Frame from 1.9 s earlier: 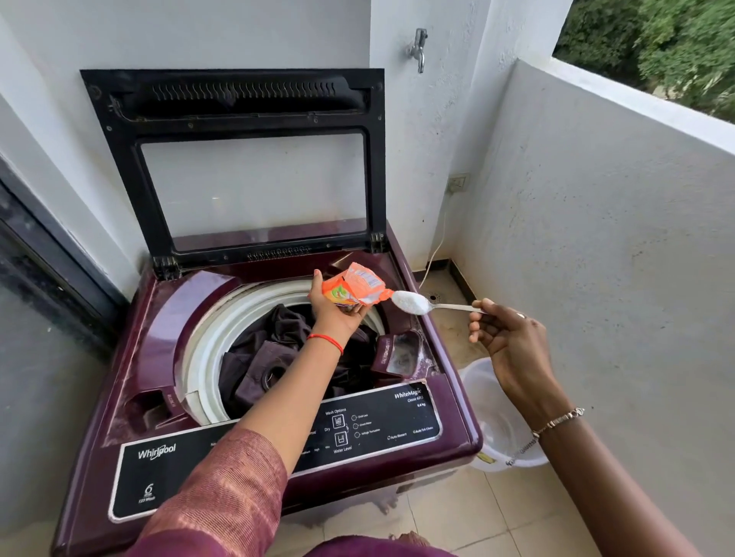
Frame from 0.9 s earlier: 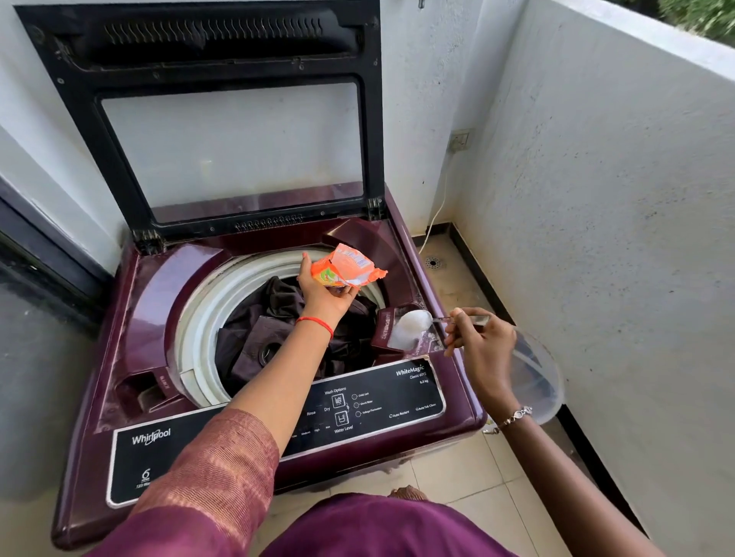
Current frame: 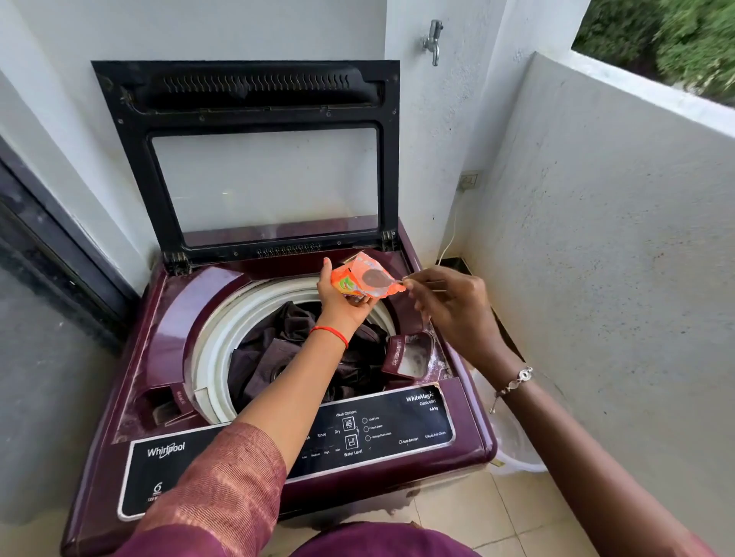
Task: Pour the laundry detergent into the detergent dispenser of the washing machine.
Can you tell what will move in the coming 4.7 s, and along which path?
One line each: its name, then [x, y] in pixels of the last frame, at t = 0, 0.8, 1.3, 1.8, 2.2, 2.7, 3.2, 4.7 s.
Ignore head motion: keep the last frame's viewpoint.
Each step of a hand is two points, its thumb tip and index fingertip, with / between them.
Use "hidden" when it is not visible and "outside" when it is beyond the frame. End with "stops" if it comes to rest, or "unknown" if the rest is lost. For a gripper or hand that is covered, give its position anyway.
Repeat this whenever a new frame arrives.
orange Tide detergent packet: [364, 279] [366, 273] [359, 268] [367, 271] [372, 274] [360, 288] [360, 292] [417, 258]
metal spoon: [402, 281] [400, 275] [396, 273] [417, 269] [438, 275] [470, 322] [436, 342] [485, 231]
left hand: [334, 259]/[365, 270] [335, 250]/[373, 260] [322, 245]/[358, 253] [331, 253]/[362, 262] [332, 255]/[363, 264] [324, 270]/[356, 278] [325, 274]/[356, 282] [381, 248]/[388, 256]
right hand: [407, 281]/[405, 280] [393, 268]/[385, 281] [414, 268]/[408, 269] [447, 264]/[438, 264] [465, 272]/[453, 271] [497, 321]/[486, 318] [442, 343]/[436, 349] [438, 255]/[433, 259]

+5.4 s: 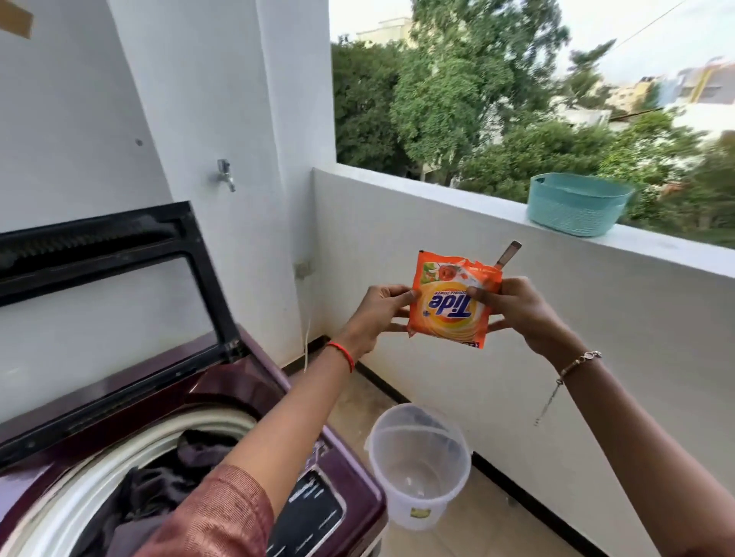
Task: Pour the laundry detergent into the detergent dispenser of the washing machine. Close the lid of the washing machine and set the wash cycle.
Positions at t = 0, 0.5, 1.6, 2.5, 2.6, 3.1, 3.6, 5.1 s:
orange Tide detergent packet: [452, 300] [577, 227] [591, 178] [585, 190] [587, 189] [595, 184] [595, 184] hidden
metal spoon: [504, 258] [639, 181] hidden hidden hidden hidden hidden hidden
left hand: [418, 288]/[424, 295] [543, 215]/[544, 225] [564, 175]/[562, 177] [562, 184]/[560, 186] [565, 181]/[563, 182] [552, 181]/[553, 177] [431, 313]/[428, 306] [56, 493]/[51, 475]
right hand: [468, 290]/[465, 294] [596, 215]/[597, 220] [605, 170]/[615, 179] [599, 181]/[624, 175] [601, 177]/[624, 172] [578, 182]/[587, 190] [447, 288]/[449, 297] [140, 442]/[160, 441]

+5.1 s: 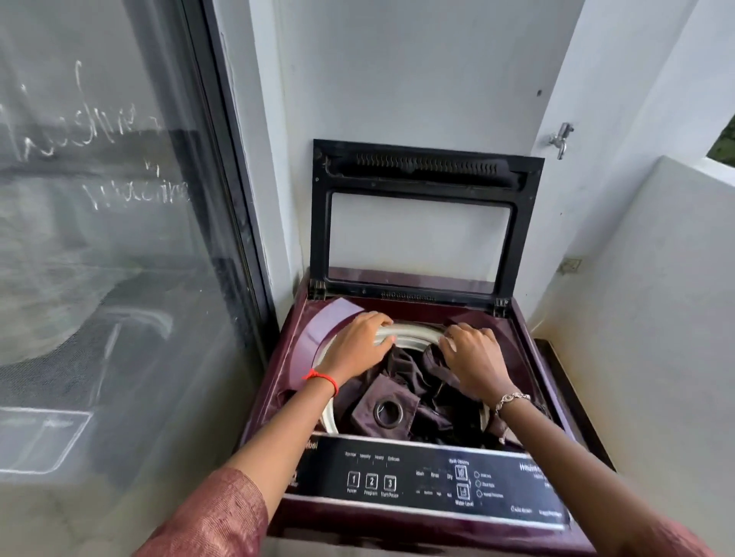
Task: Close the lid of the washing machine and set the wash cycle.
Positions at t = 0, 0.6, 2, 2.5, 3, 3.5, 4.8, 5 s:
washing machine lid with glass window: [418, 227] [418, 227] [428, 245] [421, 315] [411, 350] [418, 357] stops
left hand: [393, 332]/[391, 319] [430, 179]/[427, 162] [427, 213]/[425, 190] [410, 360]/[427, 331] [396, 427]/[405, 402] [394, 440]/[398, 415] [349, 442]/[361, 412] [348, 442]/[360, 413]
right hand: [443, 335]/[451, 344] [442, 178]/[447, 168] [449, 221]/[471, 200] [442, 359]/[437, 328] [423, 426]/[424, 406] [426, 435]/[423, 423] [382, 492]/[382, 470] [367, 505]/[364, 470]

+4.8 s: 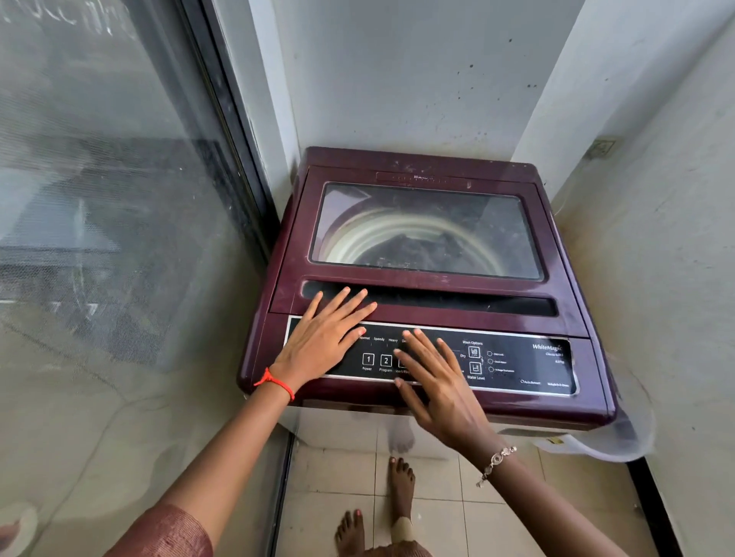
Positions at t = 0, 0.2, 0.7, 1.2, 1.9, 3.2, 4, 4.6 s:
left hand: [363, 329]/[373, 301] [361, 328]/[372, 302] [361, 324]/[371, 300] [362, 322]/[370, 298] [362, 319]/[368, 291] [367, 313]/[369, 287] [378, 311]/[379, 284] [387, 313]/[388, 286]
right hand: [398, 372]/[396, 352] [382, 382]/[378, 353] [375, 378]/[372, 355] [377, 372]/[372, 352] [488, 345]/[479, 347] [486, 340]/[480, 356] [463, 345]/[455, 342] [433, 356]/[438, 372]

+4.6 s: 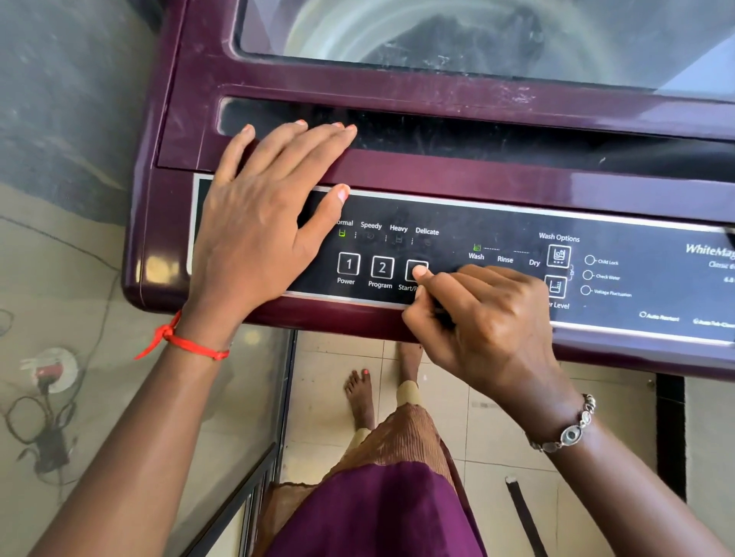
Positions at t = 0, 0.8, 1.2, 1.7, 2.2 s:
left hand: [339, 180]/[346, 120] [349, 186]/[356, 126] [343, 184]/[348, 130] [304, 166]/[310, 121] [341, 83]/[342, 50]
right hand: [421, 270]/[427, 295] [436, 283]/[429, 280] [428, 277]/[426, 283] [418, 240]/[414, 264] [497, 104]/[492, 125]

